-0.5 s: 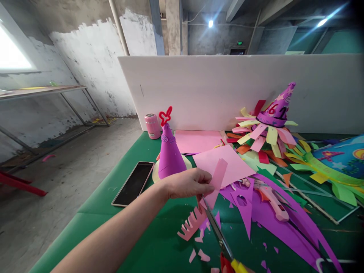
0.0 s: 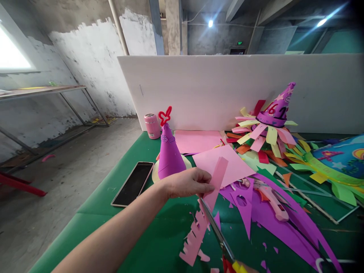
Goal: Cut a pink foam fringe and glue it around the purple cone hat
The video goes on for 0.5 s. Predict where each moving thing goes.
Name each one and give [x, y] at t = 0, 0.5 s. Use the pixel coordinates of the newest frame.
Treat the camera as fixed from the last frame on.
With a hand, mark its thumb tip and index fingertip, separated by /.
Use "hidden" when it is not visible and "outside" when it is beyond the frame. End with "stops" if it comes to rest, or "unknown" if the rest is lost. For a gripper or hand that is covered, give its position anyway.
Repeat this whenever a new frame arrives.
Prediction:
pink foam fringe strip: [206, 207] [215, 197]
left hand: [217, 190]/[204, 193] [207, 178]/[203, 190]

